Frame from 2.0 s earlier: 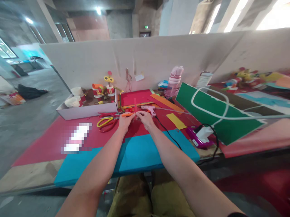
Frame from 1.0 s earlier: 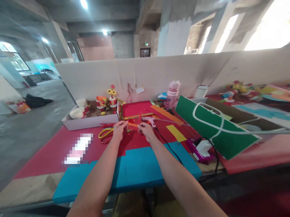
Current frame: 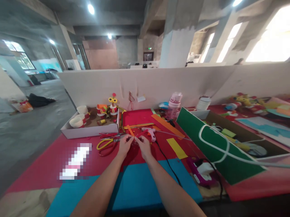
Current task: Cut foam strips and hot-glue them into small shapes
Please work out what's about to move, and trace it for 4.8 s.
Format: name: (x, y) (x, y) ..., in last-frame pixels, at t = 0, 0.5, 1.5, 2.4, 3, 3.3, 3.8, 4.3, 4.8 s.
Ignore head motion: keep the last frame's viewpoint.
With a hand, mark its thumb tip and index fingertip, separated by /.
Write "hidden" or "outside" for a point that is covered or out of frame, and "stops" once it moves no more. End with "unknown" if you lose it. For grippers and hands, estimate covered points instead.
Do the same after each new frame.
right hand: (135, 137)/(137, 140) (136, 137)/(138, 139) (147, 132)/(146, 132) (147, 131)/(146, 133) (139, 135)/(140, 136) (137, 138)/(138, 139) (135, 137)/(135, 138) (137, 136)/(137, 137) (139, 136)/(138, 137)

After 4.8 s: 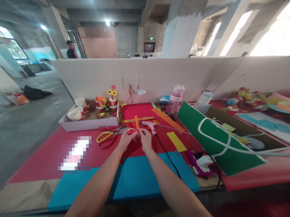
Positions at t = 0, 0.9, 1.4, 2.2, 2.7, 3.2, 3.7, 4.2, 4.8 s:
joined orange and red foam strips: (136, 128) (135, 129) (135, 129) (137, 129) (138, 129) (138, 130) (135, 129) (136, 131) (132, 134)
right hand: (140, 129)/(138, 130) (135, 131)/(135, 131) (136, 131)/(136, 130) (136, 130)/(139, 130) (136, 130)/(137, 131) (136, 130)/(136, 131) (144, 126)/(144, 127) (135, 131)/(136, 131) (135, 131)/(136, 130)

